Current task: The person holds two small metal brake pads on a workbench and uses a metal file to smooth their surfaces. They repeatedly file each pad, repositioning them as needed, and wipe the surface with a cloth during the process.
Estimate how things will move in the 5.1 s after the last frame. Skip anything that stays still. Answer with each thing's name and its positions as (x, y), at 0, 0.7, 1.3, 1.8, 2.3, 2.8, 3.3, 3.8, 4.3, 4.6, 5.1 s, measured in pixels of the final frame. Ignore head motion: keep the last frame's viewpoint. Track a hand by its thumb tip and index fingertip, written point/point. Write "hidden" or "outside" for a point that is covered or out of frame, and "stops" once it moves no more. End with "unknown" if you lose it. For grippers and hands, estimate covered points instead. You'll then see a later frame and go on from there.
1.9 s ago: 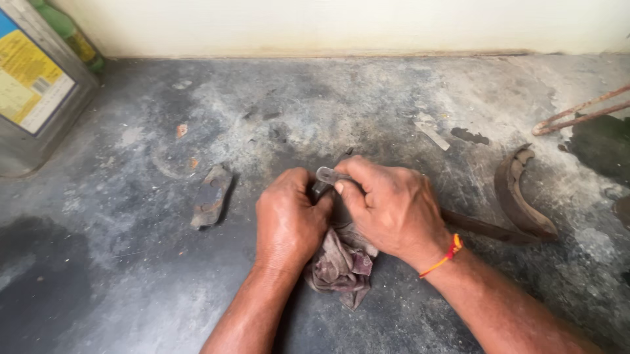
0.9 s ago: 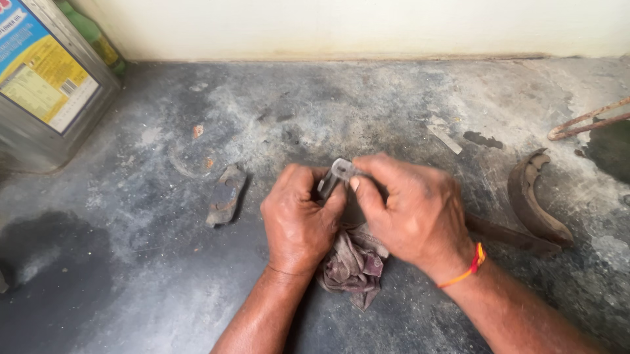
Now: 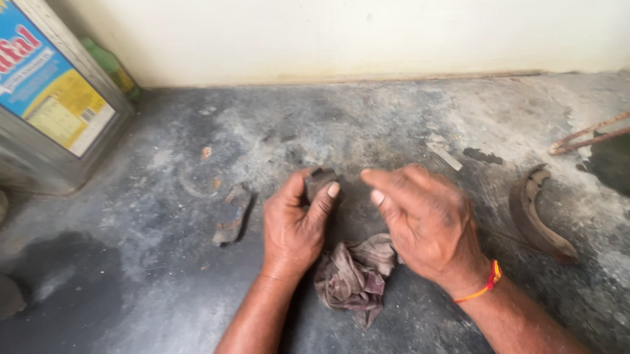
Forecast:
grooved brake pad: (320, 185) (323, 185) (328, 187) (329, 188) (325, 186) (325, 187) (322, 189) (305, 188) (307, 191) (313, 191) (318, 192)
long flat metal file blade: (468, 222) (473, 210) (441, 204) (440, 200) (453, 201) (470, 201) (443, 199) (455, 206) stops
left hand: (337, 186)/(330, 174) (336, 186)/(324, 170) (341, 192)/(332, 174) (340, 191)/(334, 174) (338, 191)/(331, 171) (341, 192)/(332, 175) (338, 190)/(334, 175) (335, 189)/(309, 178) (323, 194)/(289, 161) (318, 205)/(279, 158) (317, 206)/(327, 175)
right hand: (374, 195)/(366, 174) (388, 180)/(384, 162) (351, 204)/(345, 182) (353, 198)/(347, 178) (361, 193)/(354, 180) (379, 184)/(374, 167) (358, 195)/(352, 176) (372, 193)/(364, 175) (369, 195)/(361, 177) stops

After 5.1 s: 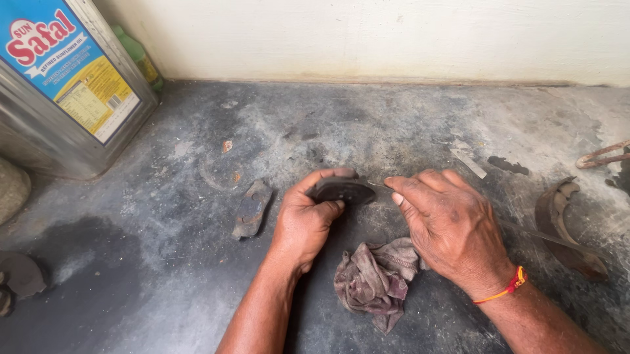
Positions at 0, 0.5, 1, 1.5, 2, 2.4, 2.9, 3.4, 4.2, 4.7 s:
grooved brake pad: (342, 192) (338, 197) (337, 198) (340, 200) (339, 199) (340, 200) (345, 202) (354, 212) (355, 205) (357, 203)
long flat metal file blade: (487, 218) (472, 224) (495, 218) (468, 215) (473, 220) (486, 238) (494, 247) (488, 261) (501, 254) (503, 260)
left hand: (340, 206)/(352, 176) (339, 210)/(351, 190) (334, 207)/(342, 191) (334, 208)/(339, 191) (335, 204)/(337, 191) (330, 209)/(339, 193) (333, 208)/(338, 197) (353, 203)/(349, 206) (349, 225)/(358, 198) (357, 226)/(347, 178)
right hand: (396, 199)/(390, 182) (376, 211)/(371, 193) (395, 210)/(399, 206) (381, 206)/(381, 197) (384, 209)/(385, 202) (391, 205)/(384, 187) (396, 207)/(388, 188) (388, 218)/(376, 190) (410, 215)/(392, 189) (401, 218)/(387, 197)

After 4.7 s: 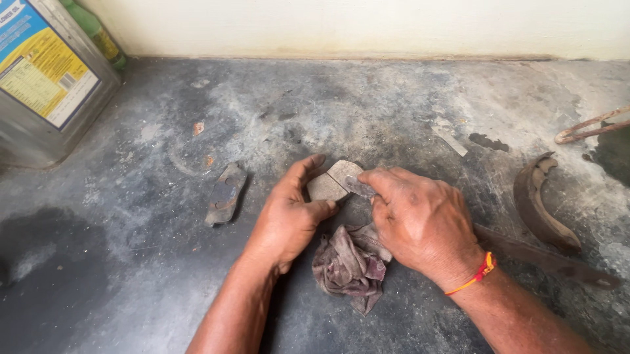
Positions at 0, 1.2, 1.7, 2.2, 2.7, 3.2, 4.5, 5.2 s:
long flat metal file blade: (480, 236) (481, 223) (464, 232) (447, 237) (439, 238) (445, 238) (486, 119) (493, 169)
left hand: (335, 207)/(324, 157) (333, 207)/(299, 142) (333, 208)/(302, 141) (343, 202)/(327, 156) (333, 209)/(310, 148) (336, 204)/(313, 151) (442, 278)/(405, 193) (348, 214)/(308, 170)
right hand: (380, 197)/(365, 175) (372, 195)/(363, 172) (365, 189)/(349, 172) (361, 194)/(342, 172) (368, 199)/(338, 169) (369, 198)/(341, 170) (567, 58)/(485, 44) (400, 173)/(400, 163)

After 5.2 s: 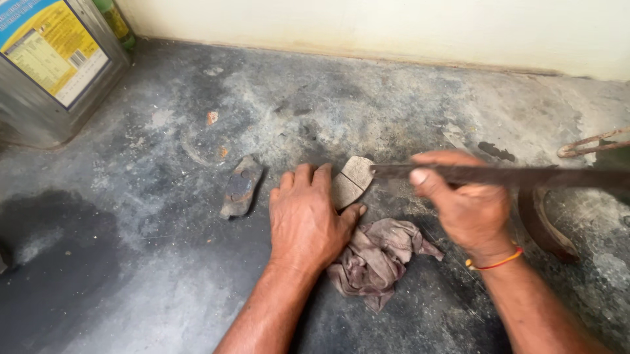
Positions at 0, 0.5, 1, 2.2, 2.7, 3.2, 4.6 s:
long flat metal file blade: (512, 176) (490, 216) (485, 223) (473, 239) (505, 207) (511, 188) (500, 192)
left hand: (362, 211)/(323, 165) (358, 211)/(331, 179) (358, 208)/(333, 181) (356, 206)/(337, 175) (360, 206)/(336, 177) (359, 205)/(337, 172) (360, 209)/(340, 170)
right hand: (418, 174)/(418, 164) (379, 187)/(376, 179) (373, 184)/(371, 180) (370, 180)/(366, 178) (385, 183)/(382, 181) (389, 179)/(385, 176) (374, 173)/(371, 167)

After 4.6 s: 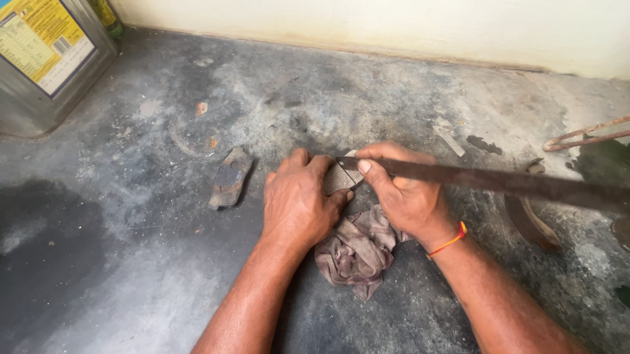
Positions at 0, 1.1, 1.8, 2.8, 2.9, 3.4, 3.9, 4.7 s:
long flat metal file blade: (487, 180) (519, 185) (520, 145) (497, 136) (493, 158) (493, 132) (457, 110) (488, 167)
left hand: (350, 198)/(331, 160) (359, 193)/(343, 154) (359, 196)/(330, 137) (358, 194)/(334, 153) (356, 194)/(335, 156) (357, 195)/(336, 154) (355, 191)/(335, 156) (356, 198)/(332, 159)
right hand: (364, 161)/(361, 156) (364, 164)/(361, 153) (370, 160)/(367, 158) (366, 159)/(362, 157) (363, 159)/(359, 156) (364, 159)/(361, 158) (374, 162)/(372, 168) (359, 157)/(357, 150)

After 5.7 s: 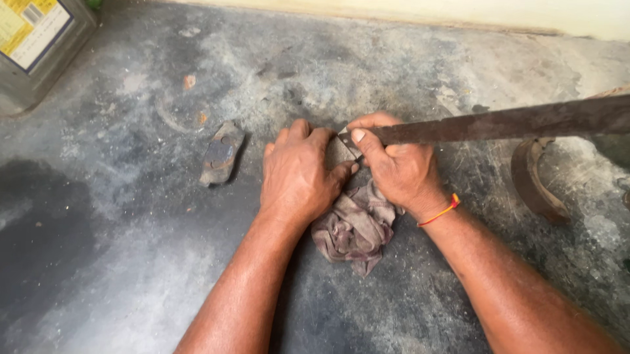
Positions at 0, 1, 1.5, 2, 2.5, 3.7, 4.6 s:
long flat metal file blade: (487, 125) (484, 99) (492, 146) (490, 94) (489, 101) (476, 208) (459, 223)
right hand: (358, 132)/(354, 131) (362, 131)/(358, 135) (360, 130)/(356, 131) (364, 130)/(361, 137) (363, 134)/(361, 139) (369, 158)/(360, 145) (357, 148)/(347, 130)

